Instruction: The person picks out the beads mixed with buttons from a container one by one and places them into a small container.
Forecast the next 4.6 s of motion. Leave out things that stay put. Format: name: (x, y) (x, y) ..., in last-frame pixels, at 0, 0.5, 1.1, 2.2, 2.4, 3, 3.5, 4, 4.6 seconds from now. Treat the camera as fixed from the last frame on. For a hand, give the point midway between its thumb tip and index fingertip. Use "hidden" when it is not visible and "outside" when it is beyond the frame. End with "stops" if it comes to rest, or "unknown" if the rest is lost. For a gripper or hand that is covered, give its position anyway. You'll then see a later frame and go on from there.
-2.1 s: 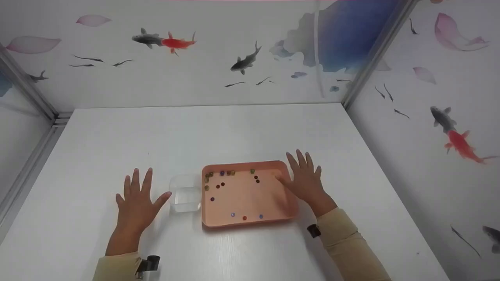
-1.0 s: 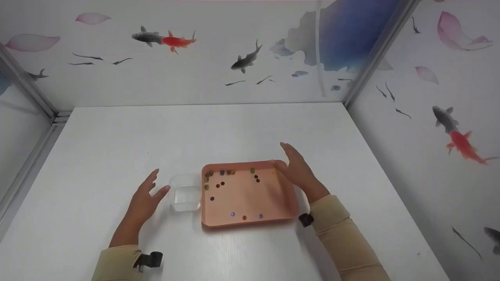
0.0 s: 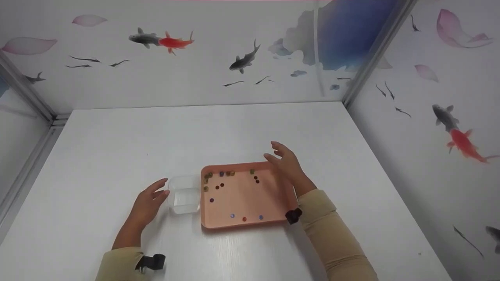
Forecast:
right hand: (272, 149) (267, 151) (263, 158) (258, 170) (257, 172) (256, 174) stops

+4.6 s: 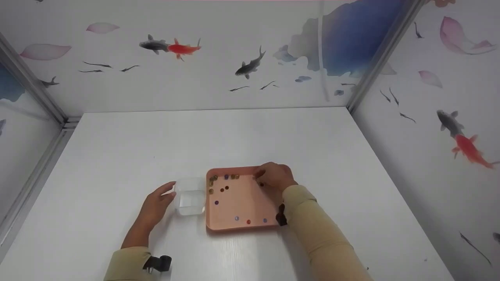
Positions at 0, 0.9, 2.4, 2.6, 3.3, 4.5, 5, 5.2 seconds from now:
olive green bead: (256, 177) (255, 174) (243, 165) (240, 165) (230, 168) (204, 177) (198, 181) (194, 184)
right hand: (260, 179) (258, 176) (246, 165) (244, 166) (232, 168) (208, 177) (202, 182) (199, 184)

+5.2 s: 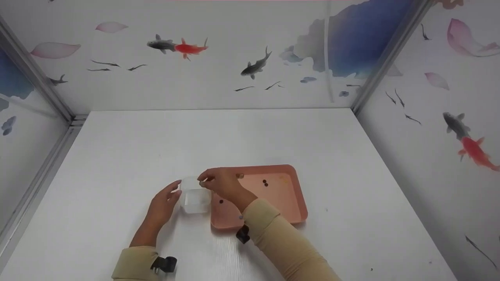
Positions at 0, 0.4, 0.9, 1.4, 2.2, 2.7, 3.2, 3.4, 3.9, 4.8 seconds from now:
olive green bead: (201, 183) (197, 185) (195, 188) (194, 190) (197, 209) stops

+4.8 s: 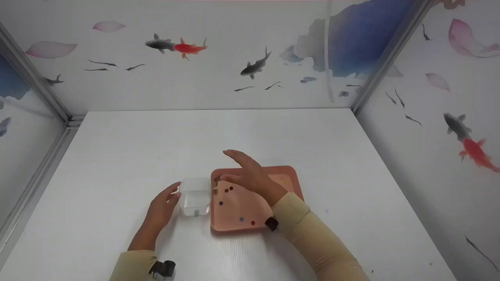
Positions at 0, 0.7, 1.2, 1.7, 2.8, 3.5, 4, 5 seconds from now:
right hand: (227, 166) (237, 162) (243, 163) (245, 165) (246, 173) (247, 175) (245, 178) (244, 177)

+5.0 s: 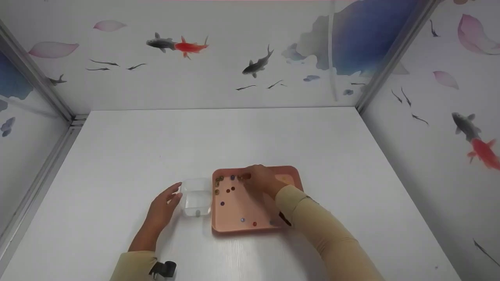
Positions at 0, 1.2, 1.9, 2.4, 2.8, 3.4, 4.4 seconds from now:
yellow-green bead: (243, 177) (244, 177) (246, 171) (246, 167) (245, 166) (240, 167) (227, 170)
right hand: (245, 177) (248, 178) (248, 173) (248, 168) (248, 167) (243, 168) (230, 169)

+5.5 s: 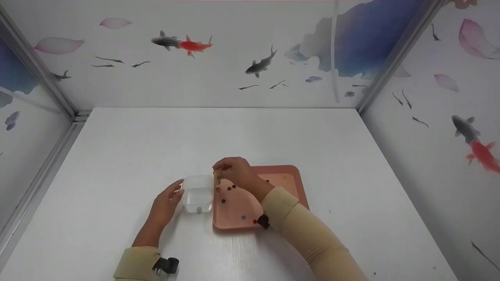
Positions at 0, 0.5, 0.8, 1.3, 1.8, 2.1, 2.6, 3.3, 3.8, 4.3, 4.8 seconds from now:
yellow-green bead: (215, 171) (209, 174) (205, 176) (201, 181) (199, 185) (199, 186) (197, 189) (196, 191) (195, 192) (193, 196) hidden
right hand: (219, 172) (213, 174) (208, 177) (205, 181) (204, 185) (203, 186) (201, 190) (200, 191) (199, 193) (199, 192) (196, 185)

